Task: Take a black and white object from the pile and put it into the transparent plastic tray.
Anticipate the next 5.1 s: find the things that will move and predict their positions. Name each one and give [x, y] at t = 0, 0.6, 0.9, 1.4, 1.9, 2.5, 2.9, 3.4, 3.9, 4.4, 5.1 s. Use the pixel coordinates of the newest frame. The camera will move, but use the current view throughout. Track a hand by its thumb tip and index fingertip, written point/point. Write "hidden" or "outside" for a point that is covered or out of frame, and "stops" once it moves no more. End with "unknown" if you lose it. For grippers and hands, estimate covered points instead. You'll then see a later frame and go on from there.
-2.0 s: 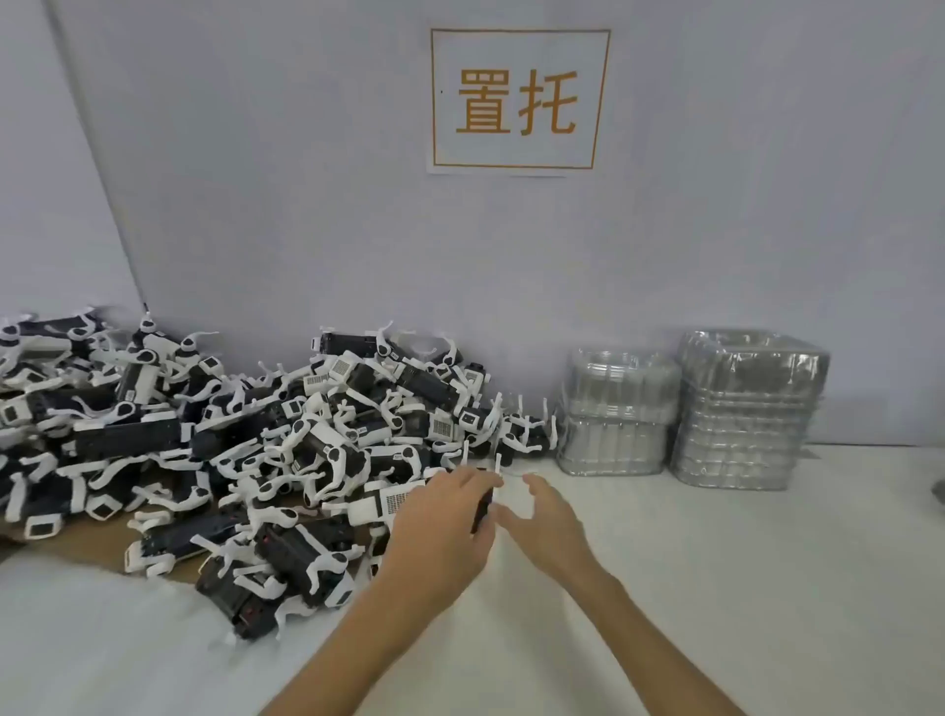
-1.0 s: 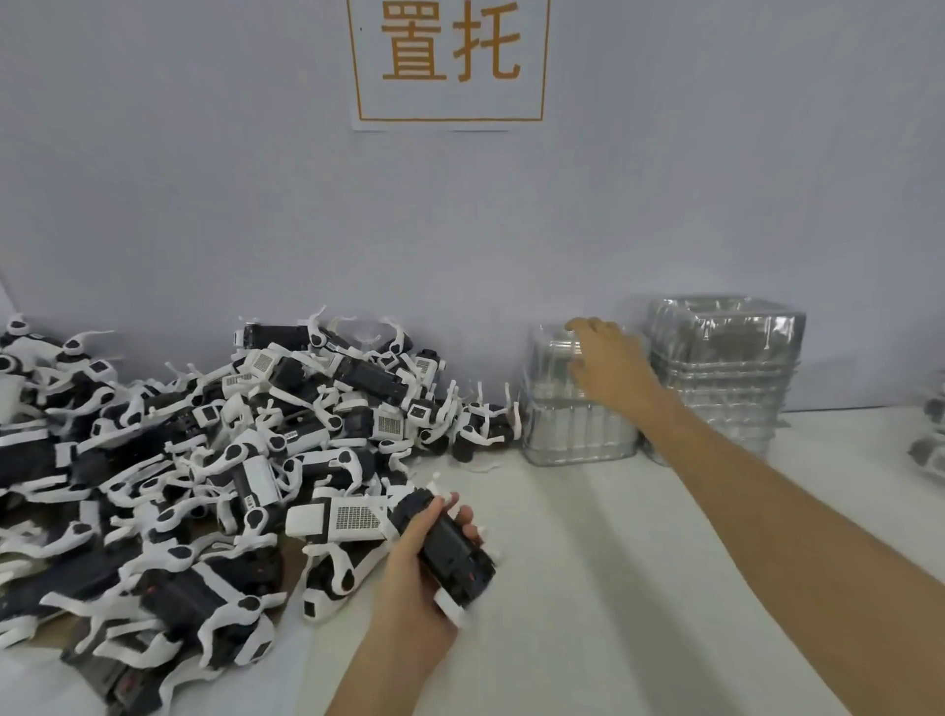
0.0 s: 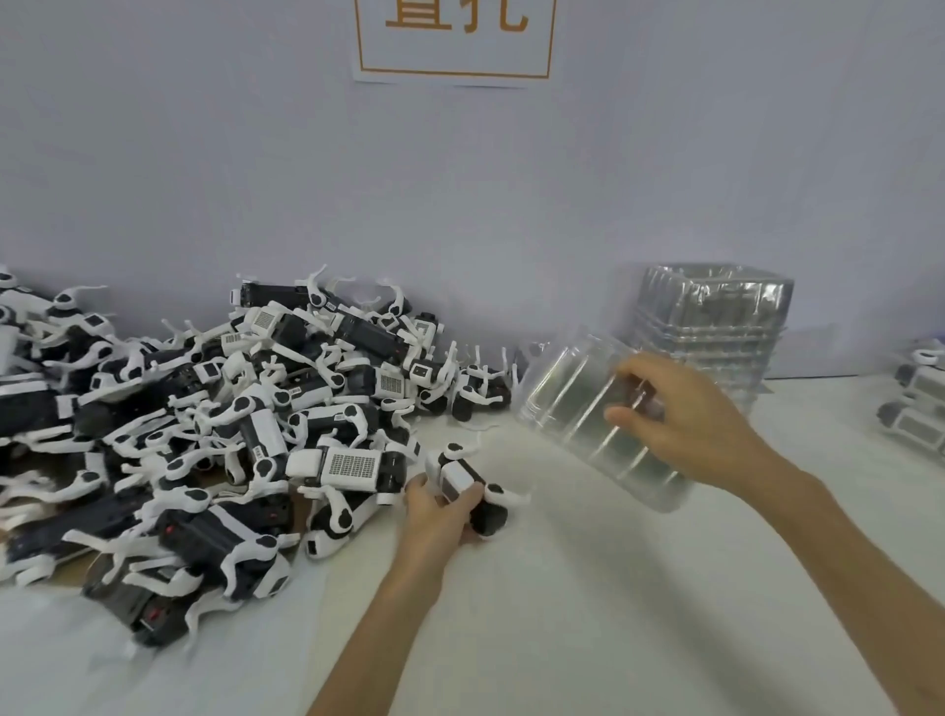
black and white robot dog toy: [472, 492] hidden hidden hidden hidden [470, 480] [470, 480] [470, 480] [475, 472] [525, 403] [515, 543]
small stack of clear plastic trays: [608, 419] [571, 458] [573, 471] [564, 472] [562, 471] [618, 457] [617, 472] stops
clear plastic tray: hidden hidden hidden hidden hidden [717, 318] [577, 475] [524, 613] [505, 596] [508, 615] [511, 616]
left hand: [482, 483]/[453, 474] [553, 475]/[506, 442] [546, 487]/[507, 455] [545, 481]/[499, 454] [544, 488]/[505, 460] [610, 478]/[573, 477] [502, 500]/[534, 530] [441, 559]/[442, 516] [417, 552]/[425, 510] [419, 554]/[433, 520] [423, 546]/[434, 529]
right hand: [604, 413]/[609, 392] [583, 443]/[585, 427] [579, 452]/[586, 443] [549, 474]/[580, 398] [568, 491]/[591, 382] [692, 401]/[713, 366] [617, 519]/[579, 471] [520, 518]/[493, 521] [491, 473]/[477, 441] [533, 401]/[510, 408] [518, 511]/[506, 507]

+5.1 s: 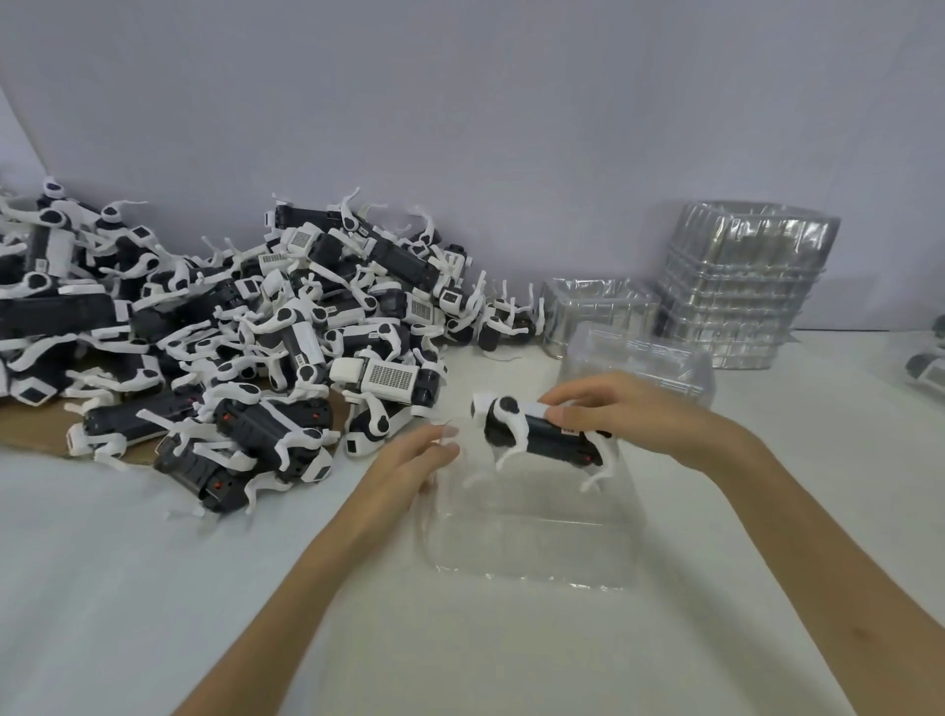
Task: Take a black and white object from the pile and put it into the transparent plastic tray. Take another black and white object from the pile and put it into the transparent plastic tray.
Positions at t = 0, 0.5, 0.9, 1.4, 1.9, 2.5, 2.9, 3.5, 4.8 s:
black and white robot dog toy: [543, 435] [524, 464] [524, 480] [535, 474] [580, 482] [895, 436] stops
small stack of clear plastic trays: [639, 369] [639, 369] [639, 369] [639, 369] [639, 369] [639, 369] [617, 384] [490, 402] [570, 390]
clear plastic tray: [532, 509] [529, 507] [532, 510] [531, 503] [580, 516] [906, 442] stops
left hand: [455, 443]/[464, 432] [448, 443]/[459, 420] [453, 444]/[467, 425] [467, 445]/[469, 409] [428, 427]/[465, 450] [425, 423]/[451, 444] [465, 454]/[486, 468] [481, 444]/[466, 421] [544, 409]/[553, 425]
right hand: [545, 414]/[534, 412] [541, 443]/[498, 423] [532, 477]/[474, 450] [579, 484]/[544, 508] [520, 533]/[496, 481] [702, 443]/[699, 401] [609, 392]/[606, 374] [483, 451]/[510, 411] [665, 360]/[668, 340]

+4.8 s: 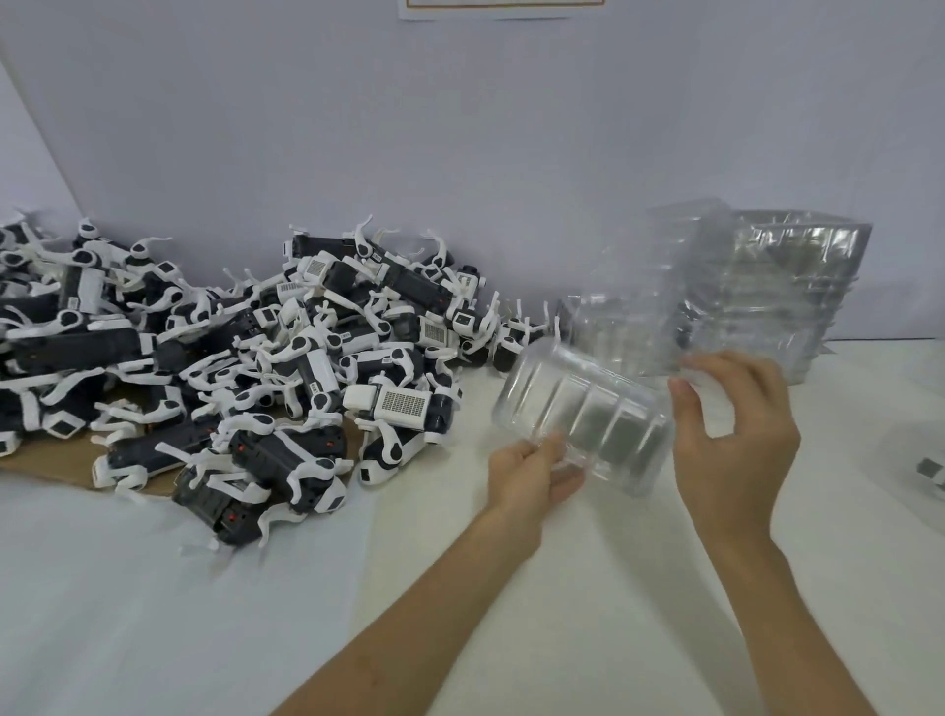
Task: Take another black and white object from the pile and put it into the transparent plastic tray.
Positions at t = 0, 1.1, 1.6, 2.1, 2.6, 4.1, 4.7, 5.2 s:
black and white robot dog toy: [399, 406] [399, 406] [386, 392] [460, 311] [564, 384] [551, 521] [576, 530] [787, 499]
small stack of clear plastic trays: [585, 416] [584, 395] stops
clear plastic tray: [679, 288] [521, 513] [492, 527] [519, 513] [547, 531] [541, 550] [570, 555] [779, 527]
left hand: [560, 434]/[570, 451] [421, 461]/[429, 465] [433, 455]/[440, 452] [463, 431]/[458, 432] [505, 477]/[505, 453] [515, 477]/[508, 466] [487, 462]/[496, 465] [464, 468]/[484, 469]
right hand: [685, 383]/[687, 362] [474, 434]/[469, 396] [391, 436]/[393, 367] [492, 314]/[484, 303] [562, 398]/[561, 380] [514, 566]/[491, 486] [493, 577]/[458, 505] [701, 507]/[687, 500]

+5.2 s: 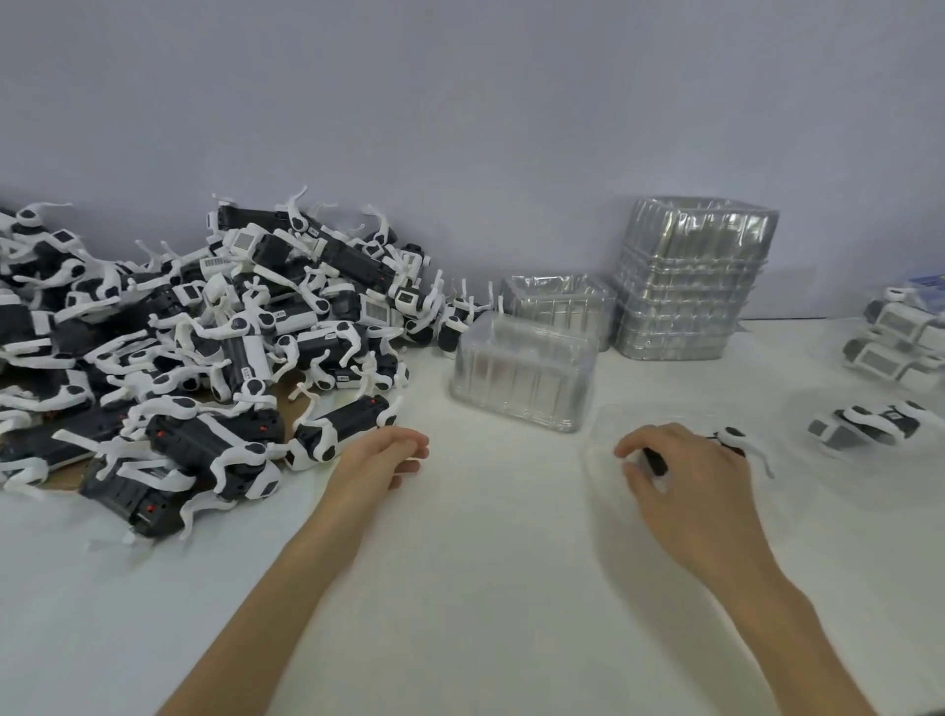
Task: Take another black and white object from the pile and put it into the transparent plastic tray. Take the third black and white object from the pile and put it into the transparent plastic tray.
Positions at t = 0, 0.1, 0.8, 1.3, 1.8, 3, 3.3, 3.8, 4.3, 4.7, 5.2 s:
black and white robot dog toy: [697, 453] [736, 437] [811, 424] stops
black and white robot dog toy: [343, 425] [343, 425] [343, 425] [343, 425] [343, 425] [343, 425] [343, 425] [343, 425] [343, 425] [360, 413] [347, 420]
small stack of clear plastic trays: [524, 372] [524, 372] [524, 372] [519, 367] [436, 384] [490, 394] [532, 381] [561, 352] stops
clear plastic tray: [687, 475] [724, 459] [799, 440] stops
clear plastic tray: hidden hidden hidden hidden hidden [654, 269] [604, 262] [500, 344] [480, 345] [538, 352] [558, 372]
left hand: [407, 445]/[427, 445] [408, 447]/[428, 447] [411, 452]/[434, 450] [395, 447]/[417, 444] [423, 438]/[431, 418] [482, 440]/[494, 436] [528, 409]/[544, 442] [487, 365]/[503, 357] [458, 387]/[468, 391] [370, 417]/[382, 419] [323, 441]/[335, 414]
right hand: [629, 470]/[616, 463] [691, 464]/[661, 445] [696, 420]/[705, 396] [522, 384]/[517, 359] [450, 415]/[463, 378] [606, 347]/[613, 334] [592, 345]/[598, 309] [523, 357]/[513, 349] [515, 365]/[509, 346] [593, 352]/[565, 365] [576, 351]/[558, 361]

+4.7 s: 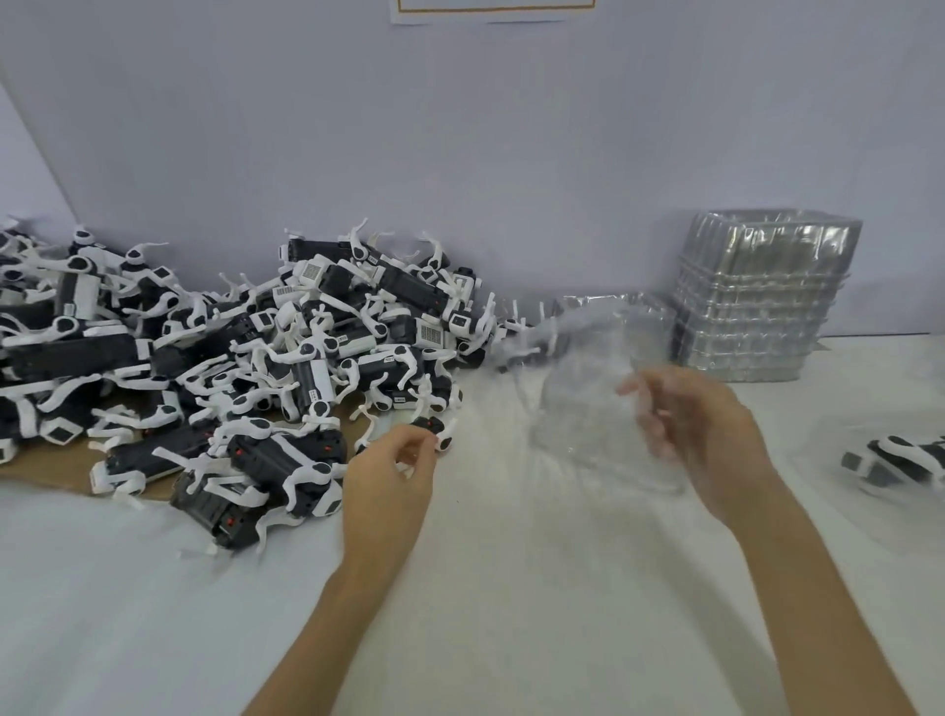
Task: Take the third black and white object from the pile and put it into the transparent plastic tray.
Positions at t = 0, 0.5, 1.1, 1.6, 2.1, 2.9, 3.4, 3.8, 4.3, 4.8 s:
black and white robot dog toy: [418, 437] [402, 443] [412, 449] [437, 423] [544, 367] [568, 520] [578, 504] [587, 496] [655, 505] [747, 471]
clear plastic tray: [598, 381] [615, 397] [540, 525] [551, 551] [551, 551] [574, 552] [578, 527] [589, 509] [649, 523] [716, 505]
left hand: [427, 441]/[438, 443] [382, 463]/[393, 436] [378, 411]/[388, 412] [386, 409]/[399, 405] [480, 457]/[474, 428] [494, 471]/[499, 458] [516, 456]/[507, 420] [539, 493]/[493, 427] [492, 477]/[518, 486] [492, 491]/[511, 503]
right hand: [656, 379]/[626, 393] [633, 374]/[615, 384] [588, 550]/[571, 532] [520, 469]/[499, 422] [558, 381]/[560, 341] [573, 499]/[555, 475] [649, 508]/[656, 441] [650, 505]/[681, 446] [540, 516]/[526, 463] [654, 489]/[628, 455]

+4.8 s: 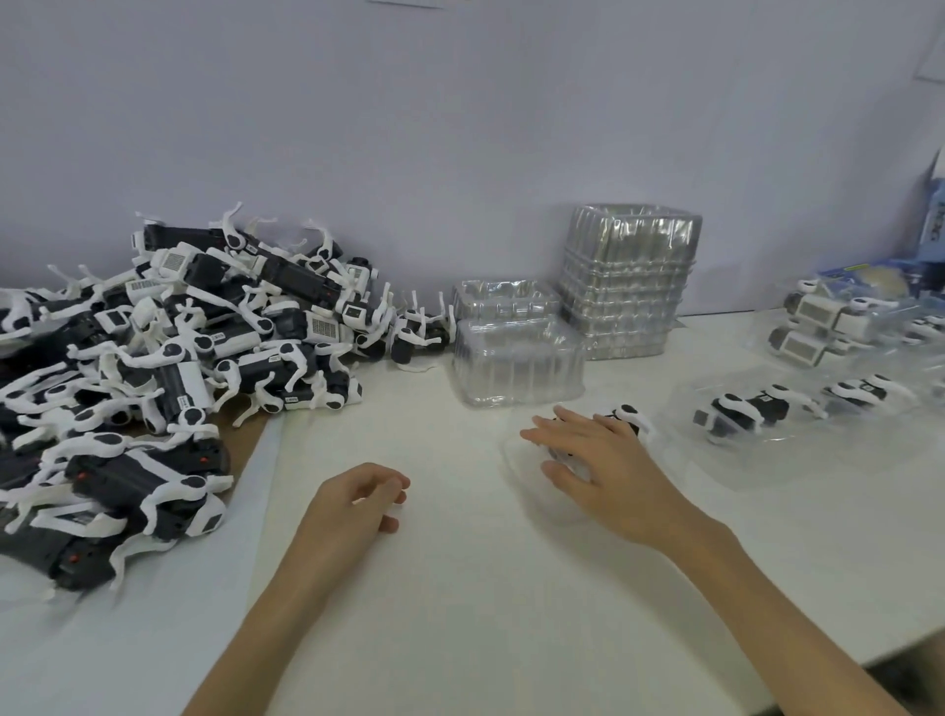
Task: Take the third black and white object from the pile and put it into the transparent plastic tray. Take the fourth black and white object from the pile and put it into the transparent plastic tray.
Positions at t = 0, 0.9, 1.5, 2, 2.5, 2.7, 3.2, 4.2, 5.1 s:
black and white robot dog toy: [608, 431] [629, 437] stops
small stack of clear plastic trays: [518, 360] [518, 360] [431, 366] [382, 429] [393, 438] [395, 438] [400, 439] [417, 429] [354, 415]
clear plastic tray: [588, 465] [627, 457] stops
left hand: [391, 482]/[411, 491] [390, 483]/[409, 490] [400, 455]/[399, 452] [396, 434]/[399, 436] [398, 438]/[422, 426] [399, 438]/[419, 438] [393, 442]/[424, 431] [394, 444]/[402, 447] [426, 474]/[431, 450]
right hand: [544, 460]/[520, 432] [526, 433]/[541, 368] [437, 382]/[444, 358] [398, 409]/[431, 346] [398, 435]/[444, 339] [393, 439]/[447, 331] [401, 436]/[450, 330] [432, 400]/[493, 309] [397, 419]/[450, 332]

